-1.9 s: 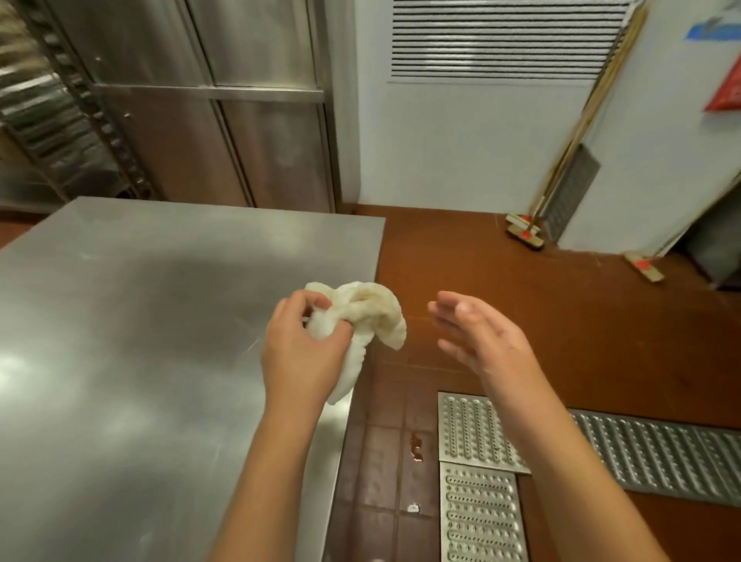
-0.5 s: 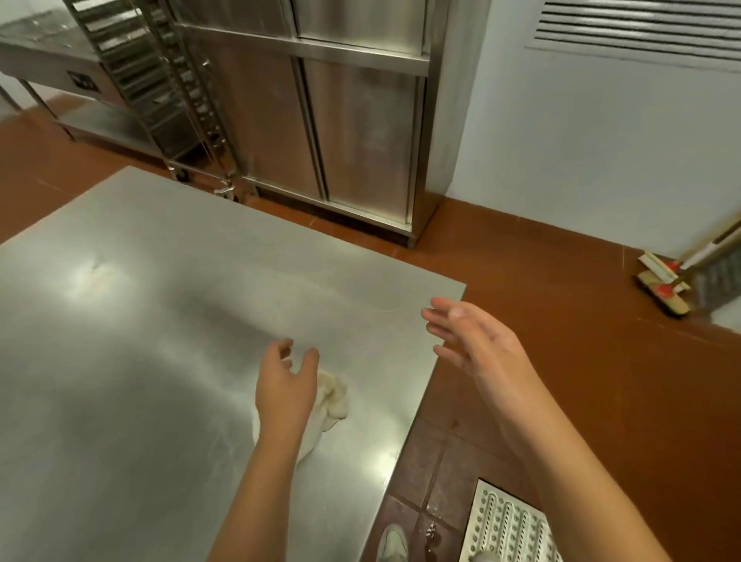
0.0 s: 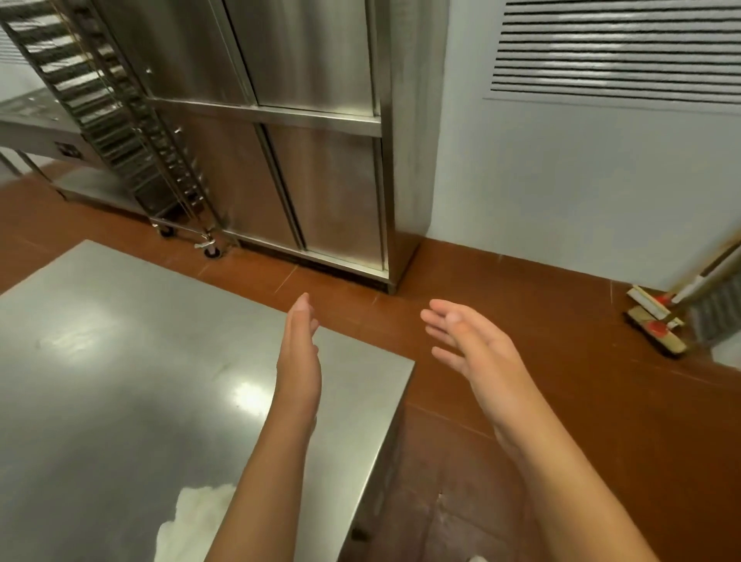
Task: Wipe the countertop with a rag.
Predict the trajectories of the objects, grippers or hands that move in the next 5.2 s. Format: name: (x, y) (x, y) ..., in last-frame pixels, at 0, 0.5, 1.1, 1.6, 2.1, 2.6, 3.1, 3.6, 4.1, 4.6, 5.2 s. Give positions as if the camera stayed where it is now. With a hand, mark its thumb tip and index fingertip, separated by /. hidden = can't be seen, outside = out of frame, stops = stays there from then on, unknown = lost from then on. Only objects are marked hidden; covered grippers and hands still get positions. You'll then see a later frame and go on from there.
left hand: (302, 301)/(308, 287) (330, 192)/(337, 194) (366, 120)/(365, 128) (297, 107)/(286, 121) (199, 98)/(188, 113) (165, 77)/(158, 93) (69, 91)/(67, 96) outside/(4, 102) outside outside outside
right hand: (447, 309)/(429, 296) (474, 188)/(438, 197) (448, 129)/(431, 132) (361, 105)/(345, 112) (251, 86)/(237, 94) (210, 69)/(199, 78) (122, 70)/(111, 83) (58, 70)/(50, 80) outside outside outside

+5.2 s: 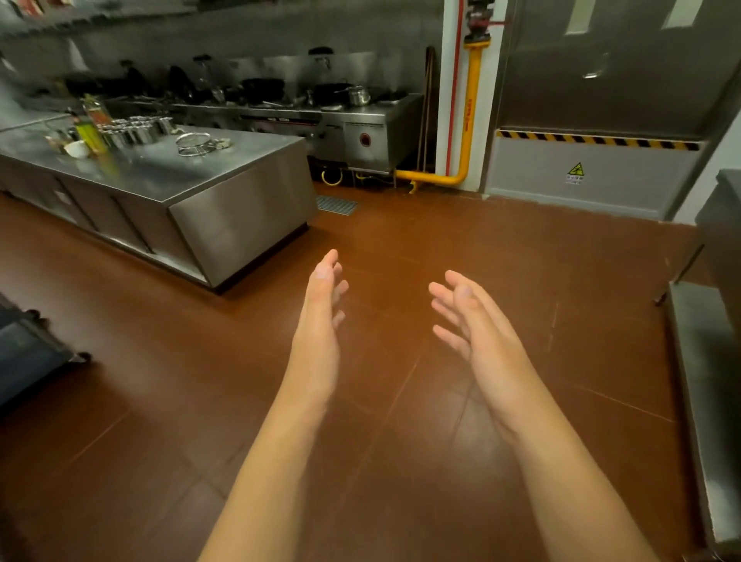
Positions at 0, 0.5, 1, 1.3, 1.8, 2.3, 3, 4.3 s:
left hand: (327, 264)/(339, 243) (290, 183)/(299, 182) (317, 135)/(321, 139) (330, 107)/(331, 111) (293, 77)/(294, 80) (316, 70)/(318, 75) (331, 72)/(330, 78) (336, 58)/(335, 63)
right hand: (463, 285)/(444, 263) (371, 183)/(366, 185) (371, 137)/(369, 144) (375, 104)/(370, 113) (333, 79)/(329, 86) (346, 73)/(345, 80) (352, 70)/(350, 77) (351, 59)/(347, 63)

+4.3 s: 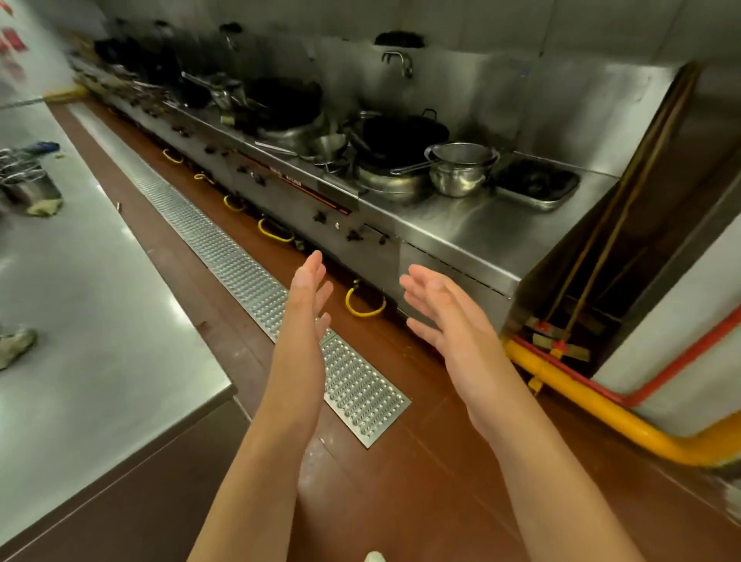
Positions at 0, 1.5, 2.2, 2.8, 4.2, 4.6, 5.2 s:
left hand: (307, 270)/(324, 244) (150, 129)/(154, 136) (144, 97)/(145, 105) (88, 92)/(92, 97) (48, 71)/(53, 79) (50, 69)/(55, 78) (34, 73)/(33, 80)
right hand: (430, 277)/(404, 258) (209, 117)/(197, 128) (180, 94)/(169, 104) (131, 88)/(124, 94) (80, 71)/(76, 78) (79, 71)/(76, 79) (59, 73)/(53, 79)

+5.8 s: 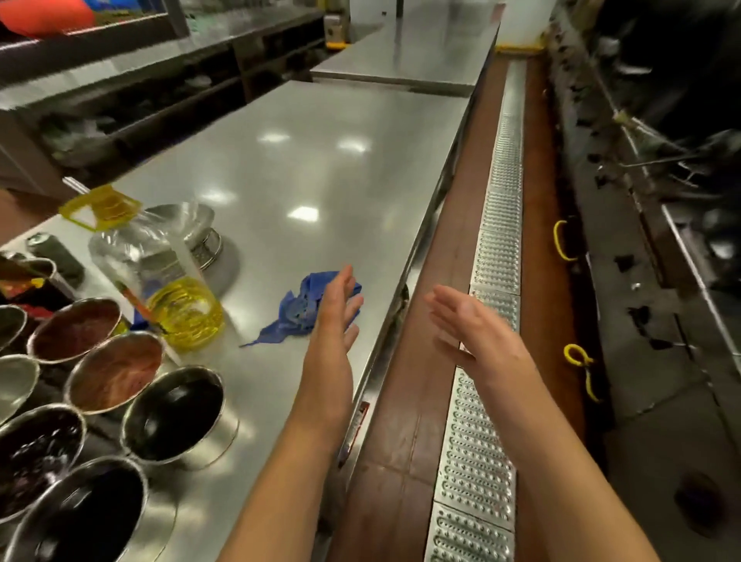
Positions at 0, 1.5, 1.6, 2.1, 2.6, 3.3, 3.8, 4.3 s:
blue rag: (309, 306) (309, 306) (309, 306) (315, 307) (318, 305) (347, 292) (392, 257) (386, 270)
left hand: (341, 290)/(359, 261) (277, 236)/(279, 235) (276, 264)/(276, 262) (295, 308)/(291, 310) (301, 282)/(301, 285) (345, 248)/(345, 248) (374, 223)/(370, 224) (378, 216)/(372, 218)
right hand: (461, 304)/(432, 284) (332, 232)/(323, 231) (330, 253)/(321, 251) (318, 311)/(308, 296) (330, 305)/(329, 293) (367, 287)/(366, 280) (413, 243)/(410, 241) (408, 257)/(403, 255)

